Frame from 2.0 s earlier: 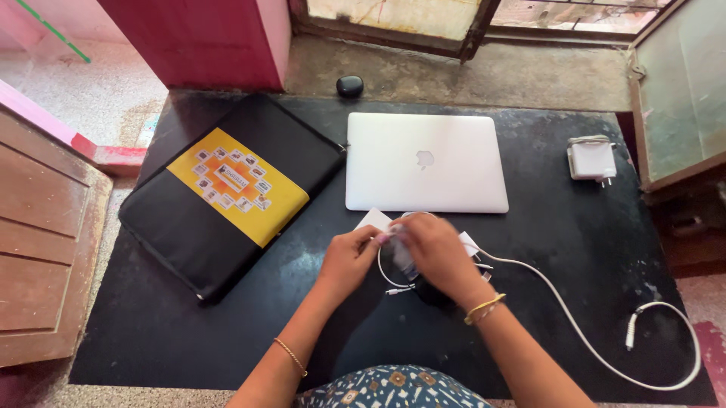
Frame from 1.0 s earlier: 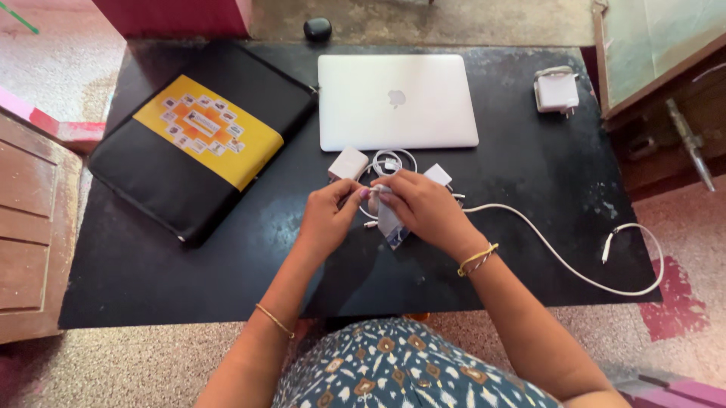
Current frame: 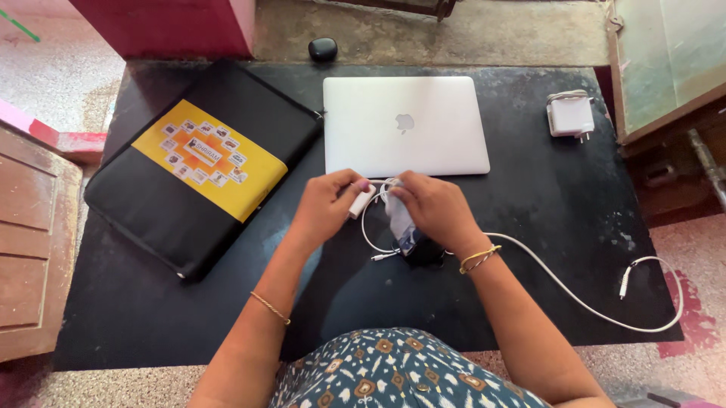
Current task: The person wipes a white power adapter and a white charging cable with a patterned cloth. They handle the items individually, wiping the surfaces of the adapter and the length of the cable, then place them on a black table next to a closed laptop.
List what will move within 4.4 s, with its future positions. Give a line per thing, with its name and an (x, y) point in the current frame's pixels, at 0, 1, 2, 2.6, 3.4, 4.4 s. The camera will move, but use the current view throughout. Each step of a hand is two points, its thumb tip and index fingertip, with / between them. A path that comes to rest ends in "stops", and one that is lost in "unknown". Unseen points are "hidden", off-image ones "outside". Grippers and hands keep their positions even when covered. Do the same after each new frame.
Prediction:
patterned cloth: (400, 221) (410, 208) (397, 207) (375, 198) (384, 196) (382, 198)
long white charging cable: (531, 254) (513, 239) (516, 238) (511, 230) (512, 236) (496, 231)
left hand: (364, 184)/(365, 189) (340, 181)/(343, 186) (345, 175)/(347, 181) (360, 170)/(356, 174) (345, 170)/(341, 177) (346, 178)/(342, 182)
right hand: (395, 190)/(404, 188) (403, 178)/(407, 177) (389, 178)/(392, 174) (370, 173)/(371, 168) (379, 165)/(378, 161) (378, 171)/(376, 169)

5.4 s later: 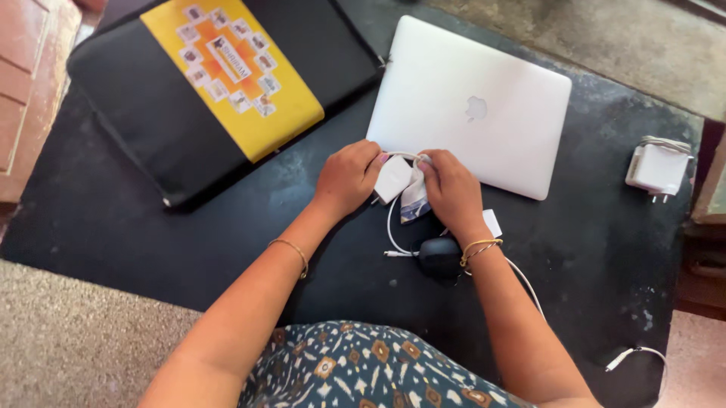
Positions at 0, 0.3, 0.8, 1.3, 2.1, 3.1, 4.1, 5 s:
patterned cloth: (414, 195) (415, 194) (414, 194) (414, 191) (483, 182) (441, 209) (422, 223) (421, 215)
long white charging cable: (524, 281) (525, 283) (525, 282) (523, 276) (467, 129) (549, 244) (557, 234) (557, 227)
left hand: (384, 156)/(375, 162) (385, 156)/(376, 161) (382, 153)/(375, 157) (382, 150)/(373, 155) (375, 111)/(374, 123) (413, 176)/(417, 181) (418, 190)/(421, 186) (409, 181)/(406, 186)
right hand: (423, 164)/(422, 159) (422, 164)/(423, 159) (422, 159)/(422, 154) (419, 160)/(422, 156) (498, 144)/(497, 146) (461, 155)/(457, 169) (428, 172)/(428, 179) (429, 165)/(429, 170)

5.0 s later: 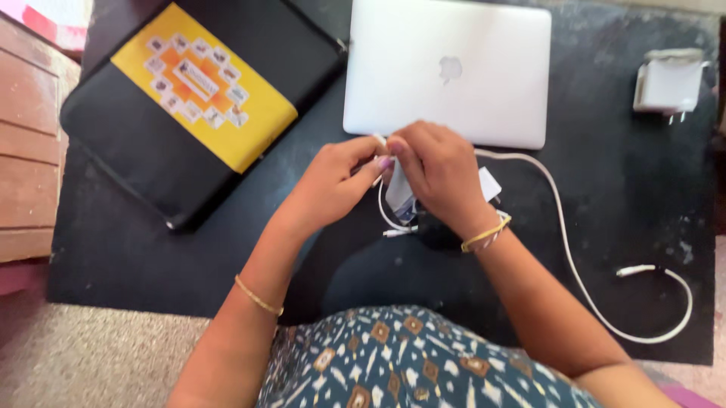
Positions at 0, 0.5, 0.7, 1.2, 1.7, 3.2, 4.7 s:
patterned cloth: (399, 193) (431, 184) (440, 180) (445, 173) (440, 176) (425, 173) (422, 185)
long white charging cable: (548, 176) (534, 191) (542, 192) (554, 182) (541, 185) (486, 163) (663, 279)
left hand: (384, 160)/(384, 167) (367, 138)/(379, 151) (381, 144)/(388, 154) (389, 137)/(395, 151) (383, 141)/(395, 153) (410, 142)/(417, 167) (402, 151)/(409, 174)
right hand: (394, 141)/(399, 145) (440, 137)/(437, 145) (451, 131)/(450, 141) (452, 127)/(452, 136) (445, 125)/(446, 136) (437, 146)/(433, 130) (422, 153)/(425, 143)

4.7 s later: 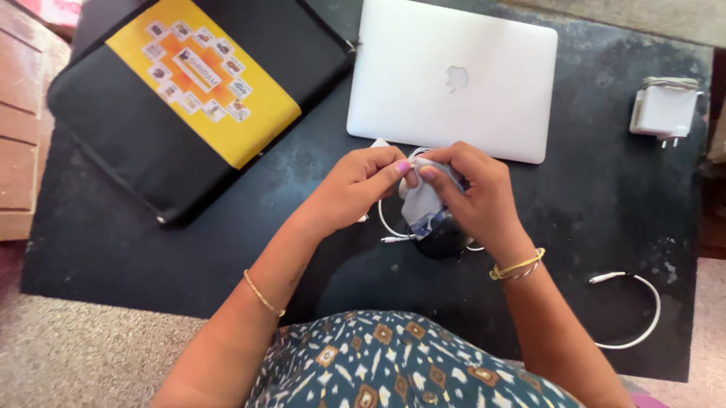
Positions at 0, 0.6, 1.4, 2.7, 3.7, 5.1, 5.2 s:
patterned cloth: (422, 201) (481, 144) (436, 149) (487, 146) (456, 195) (485, 207) (482, 209)
long white charging cable: (656, 311) (448, 107) (422, 125) (446, 109) (455, 151) (446, 157) (439, 159)
left hand: (404, 166)/(409, 188) (323, 104)/(337, 123) (392, 125)/(397, 139) (338, 120)/(352, 115) (435, 176)/(461, 137) (375, 149)/(360, 146) (374, 151)/(360, 147)
right hand: (424, 169)/(427, 158) (497, 122)/(501, 110) (452, 147)/(446, 129) (510, 112)/(510, 106) (468, 167)/(462, 148) (502, 195)/(498, 176) (497, 199)/(492, 180)

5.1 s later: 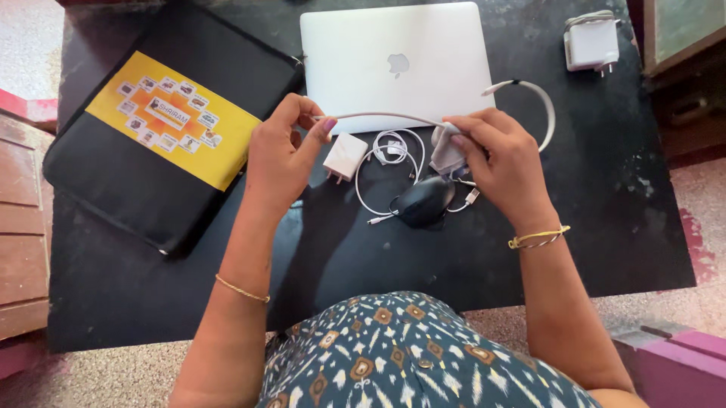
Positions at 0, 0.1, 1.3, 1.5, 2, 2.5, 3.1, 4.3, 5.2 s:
patterned cloth: (447, 152) (445, 155) (436, 175) (432, 175) (443, 171) (447, 182) (442, 180) (413, 191) (413, 195)
long white charging cable: (397, 114) (392, 118) (382, 127) (381, 127) (393, 121) (387, 123) (400, 142) (375, 159) (377, 165)
left hand: (332, 122)/(320, 125) (332, 124)/(320, 126) (332, 127)/(319, 131) (331, 125)/(319, 129) (344, 130)/(321, 134) (339, 130)/(319, 135) (368, 151)/(339, 155) (365, 190)/(353, 153) (352, 186)/(354, 166)
right hand: (459, 137)/(449, 120) (455, 142)/(445, 126) (447, 158)/(437, 143) (445, 157)/(435, 142) (450, 138)/(449, 136) (442, 140)/(452, 150) (423, 154)/(445, 152) (397, 155)/(405, 153) (394, 164)/(404, 158)

